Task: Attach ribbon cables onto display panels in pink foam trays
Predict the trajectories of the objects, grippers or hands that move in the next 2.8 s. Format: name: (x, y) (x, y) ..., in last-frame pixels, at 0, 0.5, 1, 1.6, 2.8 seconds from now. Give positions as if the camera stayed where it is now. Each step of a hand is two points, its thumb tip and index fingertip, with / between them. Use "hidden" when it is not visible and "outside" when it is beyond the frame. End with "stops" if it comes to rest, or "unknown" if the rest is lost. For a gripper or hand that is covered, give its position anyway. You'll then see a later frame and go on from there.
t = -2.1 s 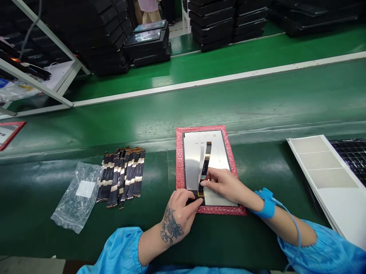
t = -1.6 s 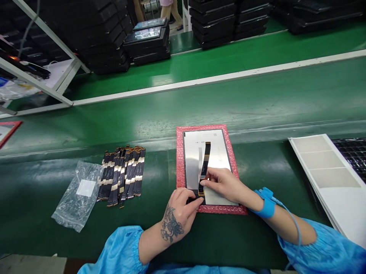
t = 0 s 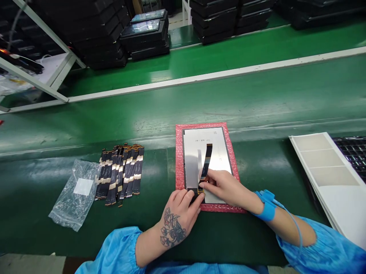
display panel in pink foam tray: (208, 166) (208, 166) (208, 166) (206, 164) (170, 106)
black ribbon cable: (205, 167) (202, 167) (202, 167) (204, 164) (165, 104)
left hand: (196, 204)/(203, 194) (195, 203)/(203, 192) (184, 200)/(184, 181) (202, 169)/(195, 165) (149, 139)/(148, 139)
right hand: (200, 183)/(209, 185) (200, 181)/(205, 180) (220, 148)/(219, 147) (220, 149)/(216, 148) (218, 151)/(214, 154)

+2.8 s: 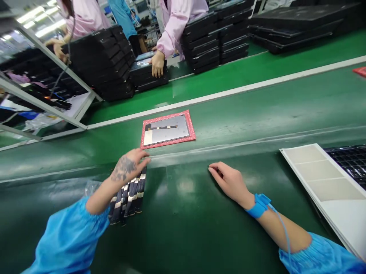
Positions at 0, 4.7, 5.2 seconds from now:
left hand: (150, 159)/(150, 158) (204, 204)/(201, 207) (203, 204)/(201, 207)

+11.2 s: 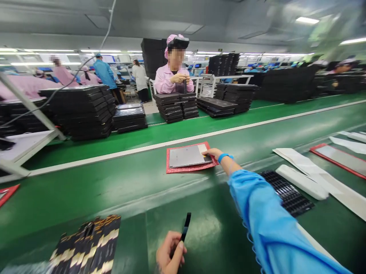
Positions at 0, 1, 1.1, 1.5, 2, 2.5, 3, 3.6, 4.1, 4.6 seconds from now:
display panel in pink foam tray: (190, 157) (197, 225) (198, 238) stops
black ribbon cable: (183, 238) (175, 263) (181, 252) (194, 250) (199, 225) (188, 233) (188, 238) (190, 238) stops
left hand: (183, 237)/(184, 242) (176, 254)/(173, 255) (184, 256)/(179, 256) (194, 249)/(194, 257) outside outside outside stops

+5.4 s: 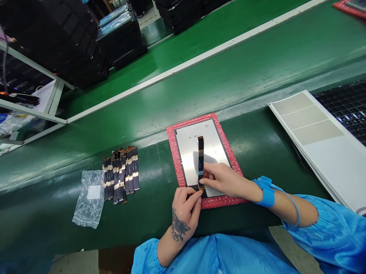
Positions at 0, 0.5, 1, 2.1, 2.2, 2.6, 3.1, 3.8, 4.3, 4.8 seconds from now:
display panel in pink foam tray: (203, 161) (203, 161) (203, 161) (203, 161) (203, 161) (202, 163) (160, 104) (154, 109) stops
black ribbon cable: (201, 163) (200, 163) (200, 164) (198, 165) (198, 165) (197, 160) (154, 102) (149, 106) stops
left hand: (196, 197)/(204, 192) (197, 197)/(204, 192) (199, 203)/(201, 190) (178, 200)/(171, 181) (177, 196)/(174, 178) (191, 165)/(191, 160) (147, 83)/(145, 86) (136, 172)/(134, 167) (133, 173)/(129, 176) (118, 177)/(118, 183)
right hand: (202, 179)/(205, 179) (203, 181)/(204, 181) (202, 181)/(202, 181) (206, 154)/(206, 141) (205, 155)/(206, 142) (210, 152)/(208, 144) (214, 151)/(210, 144) (208, 151)/(205, 149) (204, 152)/(203, 149) (203, 153)/(204, 151)

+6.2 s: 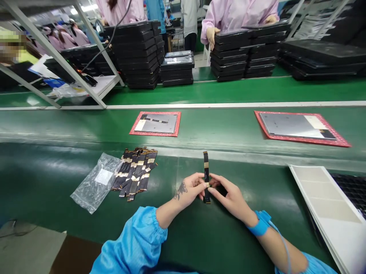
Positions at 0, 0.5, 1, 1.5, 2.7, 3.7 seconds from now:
black ribbon cable: (206, 177) (209, 179) (210, 181) (210, 182) (210, 186) (212, 183)
left hand: (211, 184)/(210, 177) (211, 188)/(212, 179) (210, 191)/(215, 183) (211, 188)/(215, 184) (213, 191)/(214, 183) (212, 191)/(216, 187)
right hand: (210, 187)/(208, 175) (207, 194)/(212, 168) (208, 192)/(214, 166) (210, 189)/(207, 173) (212, 184)/(207, 177) (218, 181)/(213, 173)

